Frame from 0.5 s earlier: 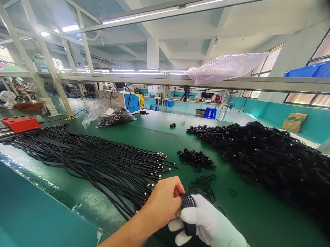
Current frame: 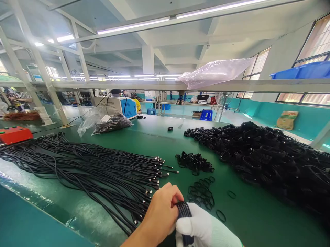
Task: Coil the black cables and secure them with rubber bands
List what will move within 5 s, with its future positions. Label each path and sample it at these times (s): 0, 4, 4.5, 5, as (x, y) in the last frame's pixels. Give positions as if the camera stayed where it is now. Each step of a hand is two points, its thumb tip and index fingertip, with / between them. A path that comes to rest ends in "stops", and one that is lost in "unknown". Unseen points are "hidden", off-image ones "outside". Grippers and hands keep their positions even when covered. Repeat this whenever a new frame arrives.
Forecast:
black cable: (185, 220) (194, 205) (197, 193) (190, 204)
left hand: (173, 207)/(181, 206) (182, 211)/(178, 218) (183, 192)/(184, 181) (178, 196)/(194, 197)

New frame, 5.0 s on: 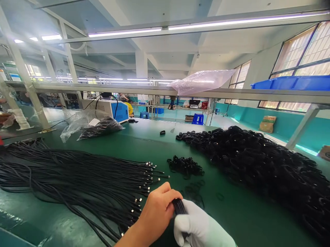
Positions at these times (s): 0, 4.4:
left hand: (169, 204)/(184, 203) (118, 184)/(119, 178)

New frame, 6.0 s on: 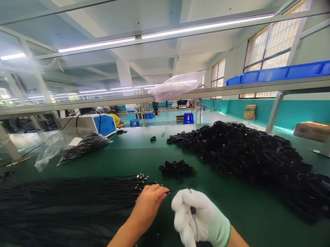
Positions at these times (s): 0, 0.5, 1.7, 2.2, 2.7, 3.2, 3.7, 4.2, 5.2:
black cable: (171, 194) (171, 231) (174, 224) (170, 233) (171, 229) outside (174, 219) (165, 241) (161, 246)
left hand: (162, 191)/(167, 193) (159, 217)/(159, 223) (156, 207)/(160, 215) (165, 243)/outside (146, 214)/(149, 222) outside/(154, 246) (147, 217)/(152, 220) (164, 243)/(156, 232) outside/(158, 242)
right hand: (186, 194)/(175, 207) (174, 222)/(157, 232) (175, 219)/(163, 213) (161, 220)/(152, 216) (171, 211)/(160, 205) outside (169, 199)/(161, 191) (156, 235)/(152, 239) outside

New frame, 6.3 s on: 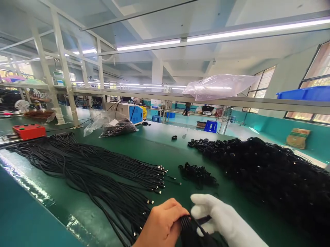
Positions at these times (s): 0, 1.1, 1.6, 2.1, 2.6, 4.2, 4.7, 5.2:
black cable: (189, 230) (181, 232) (180, 234) (184, 233) (221, 200) hidden (191, 222) (206, 215)
left hand: (181, 220)/(194, 227) (174, 223)/(175, 214) (165, 222)/(173, 222) (172, 215)/(175, 214) (185, 213)/(189, 216) (185, 237)/(192, 221) outside/(189, 217) (187, 215)/(185, 217)
right hand: (210, 222)/(193, 202) (171, 240)/(165, 238) (169, 241)/(162, 239) (176, 234)/(168, 231) (216, 188)/(210, 187) unknown

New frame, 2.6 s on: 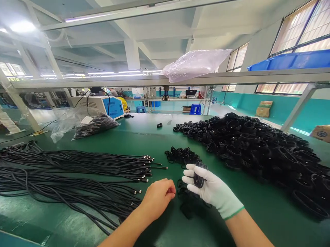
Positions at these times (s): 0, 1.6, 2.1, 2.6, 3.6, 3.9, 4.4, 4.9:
black cable: (200, 176) hidden (175, 202) (184, 194) (173, 205) (171, 202) (168, 193) (169, 198)
left hand: (170, 195)/(173, 197) (168, 219)/(174, 203) (170, 228)/(172, 199) (168, 199)/(167, 201) (162, 193)/(176, 190) (160, 190)/(173, 186) (165, 190)/(170, 182) (160, 192)/(171, 183)

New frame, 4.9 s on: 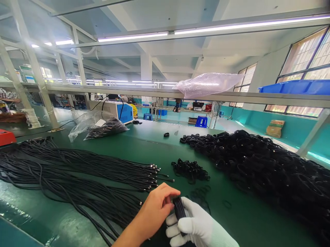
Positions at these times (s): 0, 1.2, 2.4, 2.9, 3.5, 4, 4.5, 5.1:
black cable: (180, 213) (255, 173) hidden hidden hidden hidden hidden hidden
black cable: hidden hidden hidden hidden (183, 206) (213, 203) (194, 223) (199, 203)
right hand: (179, 224)/(171, 207) (249, 175)/(254, 168) unknown

